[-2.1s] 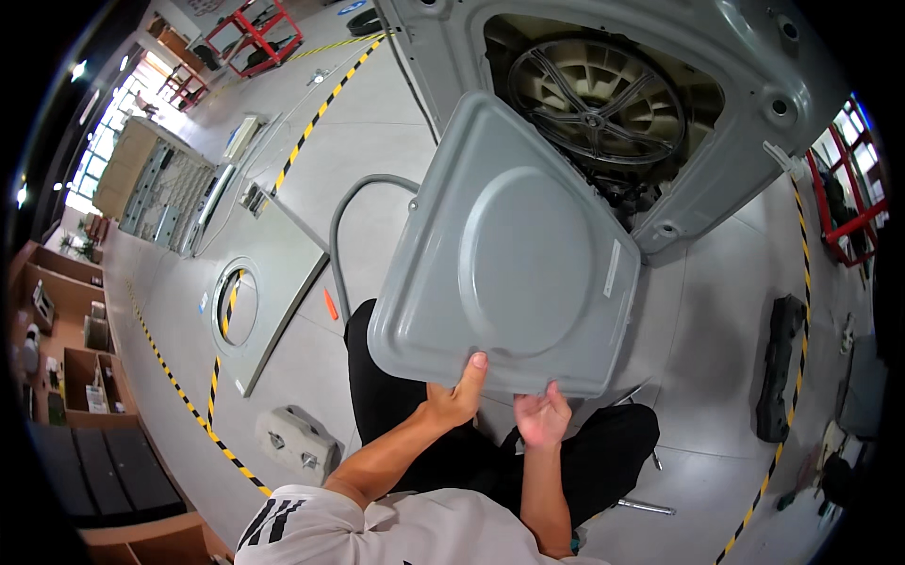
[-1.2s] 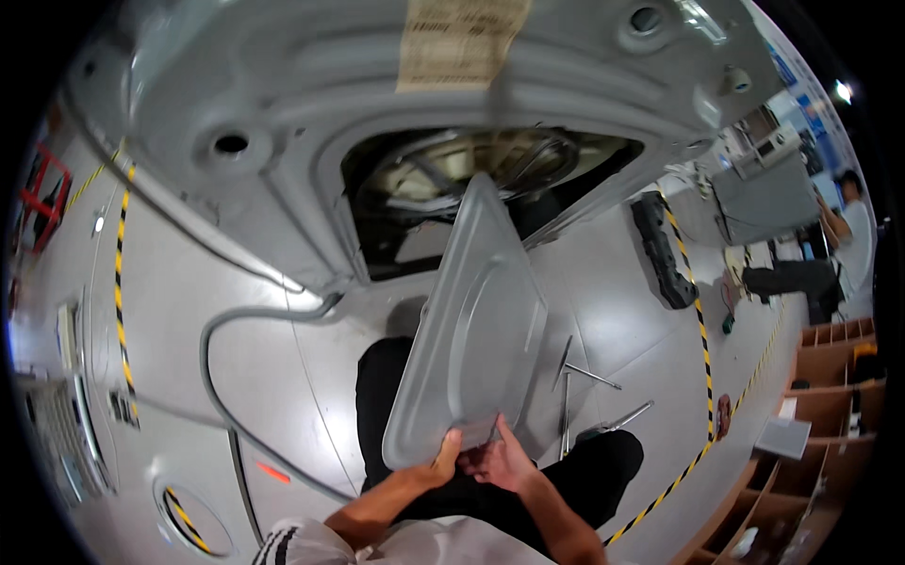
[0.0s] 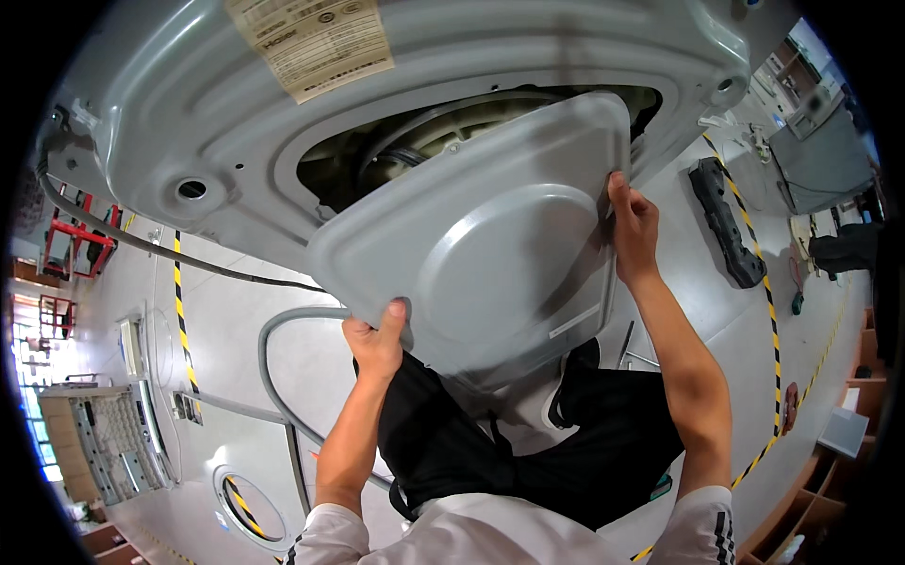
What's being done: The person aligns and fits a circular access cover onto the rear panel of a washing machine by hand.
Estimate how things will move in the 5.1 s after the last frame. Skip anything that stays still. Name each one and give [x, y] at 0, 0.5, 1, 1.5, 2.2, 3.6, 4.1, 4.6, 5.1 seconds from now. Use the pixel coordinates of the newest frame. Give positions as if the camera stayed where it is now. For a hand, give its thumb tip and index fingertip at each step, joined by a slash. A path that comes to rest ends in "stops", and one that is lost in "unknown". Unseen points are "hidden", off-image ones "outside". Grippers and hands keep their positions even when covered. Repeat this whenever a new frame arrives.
gray metal access cover with circular embossing: [509, 271] [501, 254] [498, 244] [498, 237] [492, 234] [499, 216] [492, 218] [492, 214] [484, 208]
left hand: [394, 300]/[395, 294] [387, 258]/[376, 270] [381, 243]/[371, 252] [391, 229]/[364, 271] [379, 232]/[355, 273] [370, 219]/[347, 263] [358, 226]/[346, 265] [357, 228]/[348, 268] [355, 222]/[337, 271]
right hand: [613, 175]/[623, 220] [620, 176]/[613, 215] [628, 170]/[613, 204] [634, 170]/[608, 177] [621, 165]/[599, 172] [609, 157]/[600, 192] [596, 150]/[601, 199] [599, 148]/[605, 201] [598, 148]/[618, 201]

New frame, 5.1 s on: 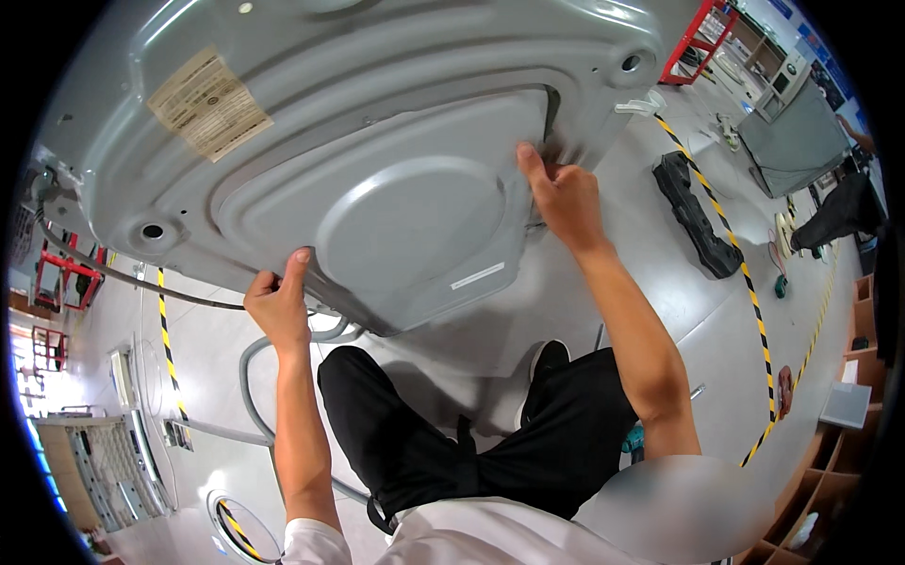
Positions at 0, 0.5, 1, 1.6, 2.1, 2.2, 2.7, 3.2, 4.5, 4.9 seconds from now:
gray metal access cover with circular embossing: [410, 226] [422, 218] [421, 218] [421, 219] [416, 222] [418, 224] [419, 239] [440, 268] [552, 296] [519, 315]
left hand: [299, 249]/[288, 294] [307, 243]/[294, 290] [305, 238]/[291, 287] [306, 237]/[291, 276] [317, 238]/[290, 289] [319, 238]/[293, 290] [322, 247]/[307, 278] [348, 269]/[327, 293] [420, 373]/[413, 371] [418, 406]/[389, 404]
right hand: [518, 154]/[551, 204] [534, 144]/[558, 187] [533, 139]/[560, 184] [530, 135]/[561, 183] [540, 135]/[558, 177] [542, 134]/[559, 177] [541, 141]/[558, 184] [585, 161]/[566, 173] [744, 266]/[707, 246] [686, 268]/[651, 282]

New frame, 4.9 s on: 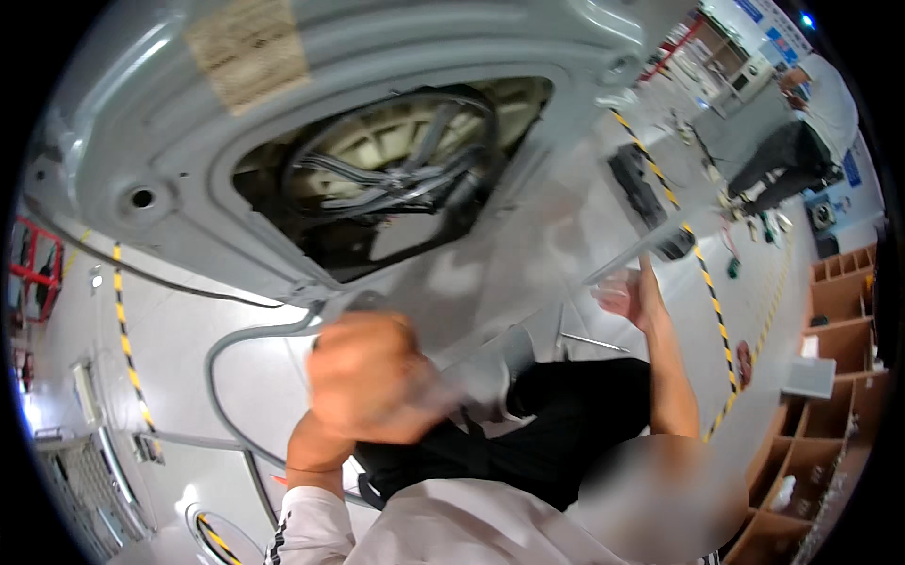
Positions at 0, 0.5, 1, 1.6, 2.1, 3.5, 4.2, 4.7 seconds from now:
gray metal access cover with circular embossing: [502, 290] [498, 330] [454, 295] [419, 245] [408, 247] [578, 312] [585, 335] [575, 317]
left hand: [441, 371]/[411, 372] [485, 353]/[449, 357] [389, 293]/[344, 298] [333, 305]/[322, 332] [336, 297]/[327, 325] [531, 437]/[501, 433] [542, 463]/[495, 438] [543, 448]/[497, 434]
right hand: [647, 246]/[614, 260] [624, 277]/[609, 259] [540, 282]/[545, 270] [540, 165]/[527, 167] [525, 164]/[515, 171] [630, 189]/[607, 194] [642, 148]/[613, 194] [660, 181]/[626, 214]

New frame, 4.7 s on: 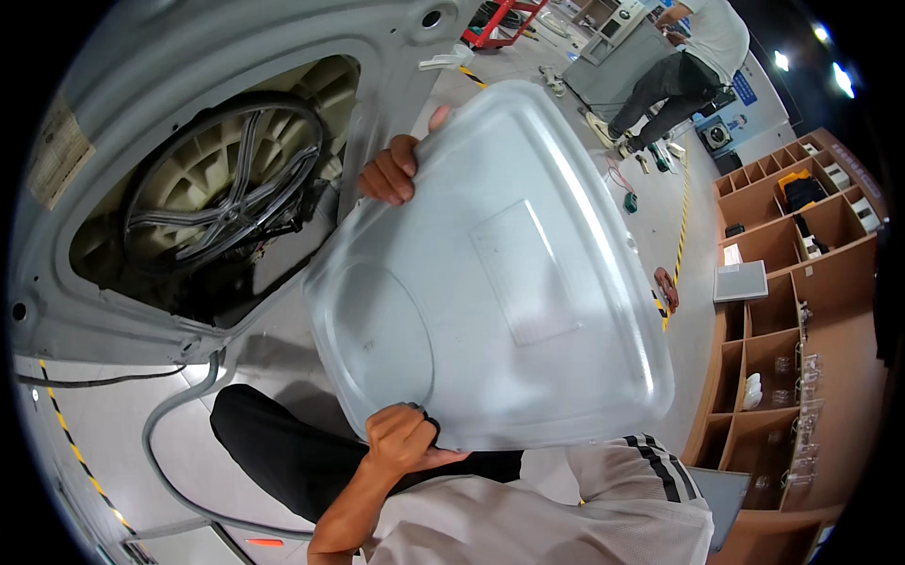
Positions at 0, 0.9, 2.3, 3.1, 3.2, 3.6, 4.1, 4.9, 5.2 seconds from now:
gray metal access cover with circular embossing: [452, 299] [450, 300] [479, 331] [452, 331] [437, 342] [379, 363] [286, 469] [299, 406] [305, 329]
left hand: [469, 442]/[415, 442] [455, 441]/[408, 438] [476, 450]/[445, 447] [365, 497]/[388, 469] [369, 511]/[345, 457] [349, 491]/[347, 483] [295, 515]/[301, 519] [309, 444]/[318, 464] [212, 425]/[218, 432]
right hand: [519, 132]/[483, 175] [515, 158]/[478, 198] [488, 144]/[468, 205] [477, 187]/[470, 207] [452, 195]/[441, 207] [388, 243]/[370, 247] [419, 288]/[398, 287] [376, 391]/[373, 392] [395, 312]/[397, 317]

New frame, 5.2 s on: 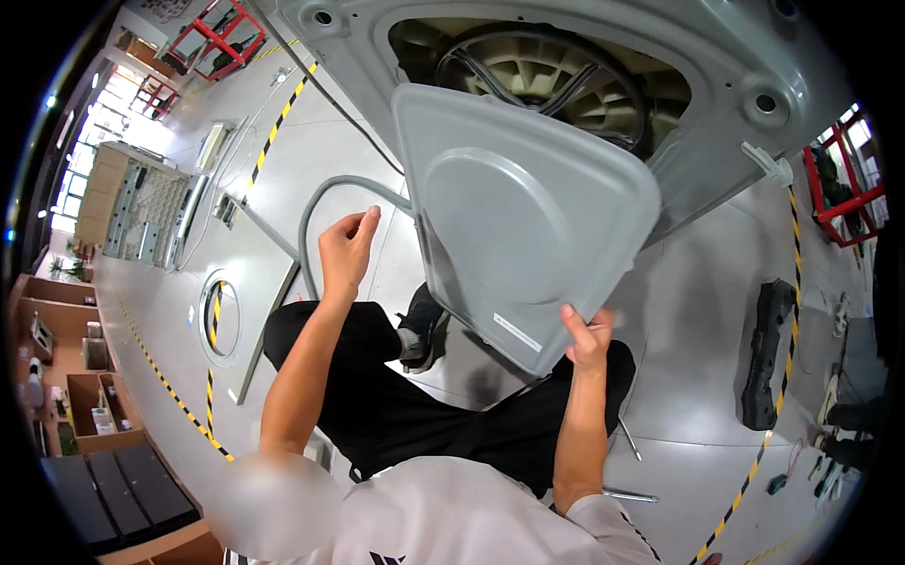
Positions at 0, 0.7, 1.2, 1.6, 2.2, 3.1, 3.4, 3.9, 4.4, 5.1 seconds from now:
gray metal access cover with circular embossing: [502, 240] [533, 226] [535, 206] [527, 189] [535, 171] [540, 160] [539, 168] [536, 172] [543, 151] [544, 152]
left hand: [377, 209]/[375, 219] [437, 208]/[429, 228] [436, 195]/[434, 220] [431, 177]/[428, 206] [438, 156]/[429, 185] [446, 150]/[425, 181] [446, 153]/[427, 181] [442, 158]/[429, 185] [446, 132]/[441, 151] [450, 132]/[437, 143]
right hand: [565, 307]/[562, 311] [607, 262]/[611, 246] [634, 242]/[629, 248] [629, 226]/[623, 250] [640, 213]/[630, 231] [644, 195]/[641, 199] [641, 207]/[638, 211] [640, 217]/[637, 218] [648, 195]/[654, 202] [644, 191]/[649, 200]

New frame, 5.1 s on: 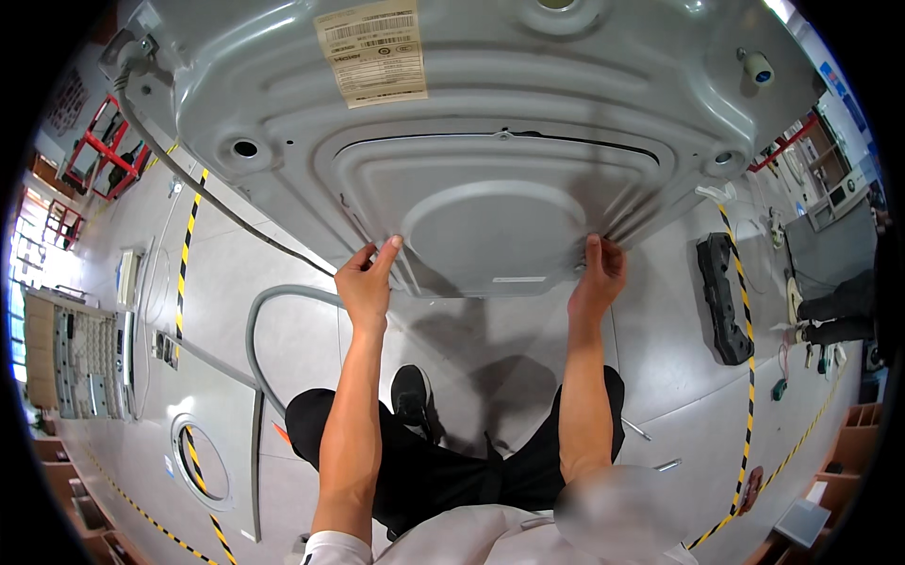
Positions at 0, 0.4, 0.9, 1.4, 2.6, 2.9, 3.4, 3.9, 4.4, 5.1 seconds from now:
left hand: [396, 238]/[377, 246] [394, 241]/[377, 249] [397, 242]/[376, 250] [392, 238]/[372, 247] [394, 250]/[388, 264] [394, 249]/[384, 276] [394, 249]/[389, 265] stops

